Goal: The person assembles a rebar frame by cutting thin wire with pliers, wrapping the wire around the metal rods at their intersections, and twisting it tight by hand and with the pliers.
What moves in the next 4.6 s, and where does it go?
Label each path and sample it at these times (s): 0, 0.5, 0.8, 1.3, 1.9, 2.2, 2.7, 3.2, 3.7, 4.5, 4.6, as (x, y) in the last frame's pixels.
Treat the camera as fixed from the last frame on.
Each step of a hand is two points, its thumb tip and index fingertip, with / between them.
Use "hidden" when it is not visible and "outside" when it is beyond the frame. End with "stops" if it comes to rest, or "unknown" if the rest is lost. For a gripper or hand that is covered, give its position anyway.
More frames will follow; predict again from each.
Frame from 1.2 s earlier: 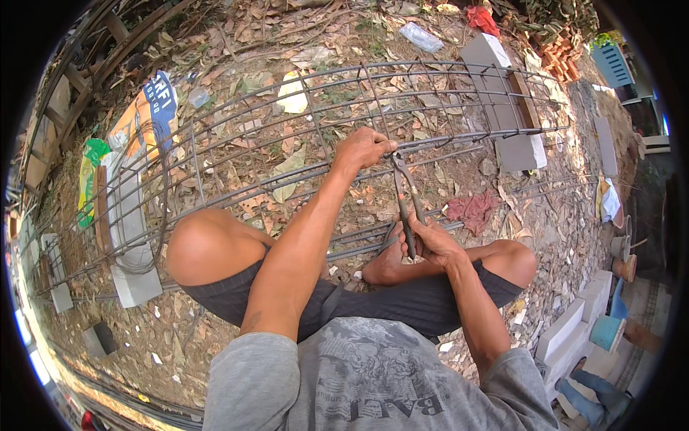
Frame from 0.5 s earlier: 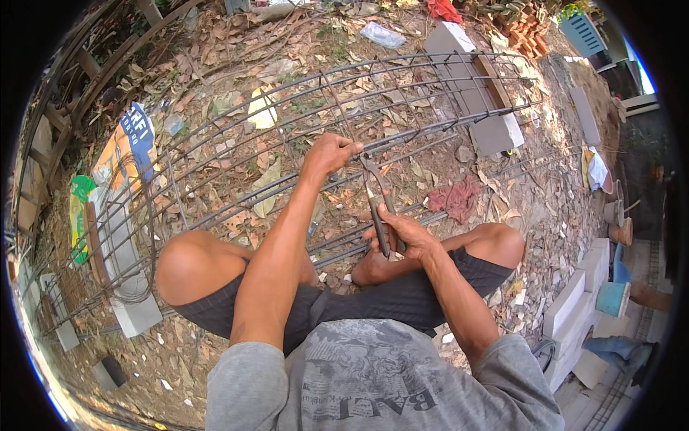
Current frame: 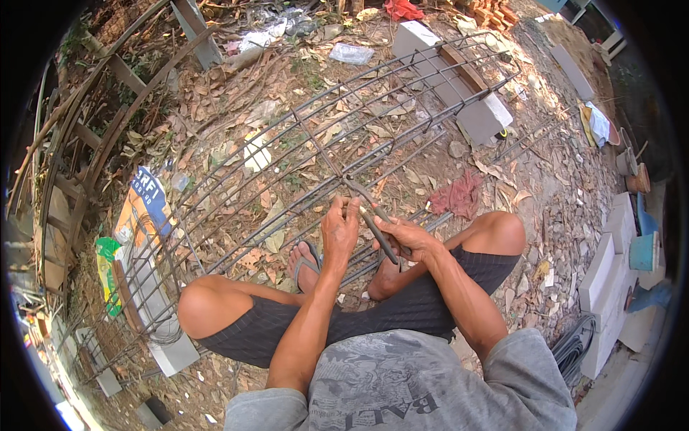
dark metal pliers: (369, 211) (367, 228) (361, 248) (421, 145) (370, 167) stops
thin tie wire: (347, 194) hidden hidden hidden (355, 208) (368, 209) (350, 222) (344, 220) (345, 222) (341, 230) (343, 228)
left hand: (357, 198)/(354, 209) (370, 189)/(361, 196) (333, 210)/(331, 214) (390, 218)/(385, 218) (343, 217)/(350, 223) (375, 222)/(382, 226) (343, 222)/(341, 218) (341, 220)/(337, 217) (340, 218)/(334, 216) (339, 224)/(333, 226) (341, 225)/(333, 227)
right hand: (378, 217)/(372, 224) (374, 239)/(366, 218) (366, 261)/(366, 244) (416, 139)/(409, 128) (389, 178)/(394, 169) (373, 201)/(364, 212) (357, 226)/(355, 229) (350, 222)/(345, 223) (355, 225)/(349, 236) (347, 242)/(353, 241) (348, 240)/(354, 240)

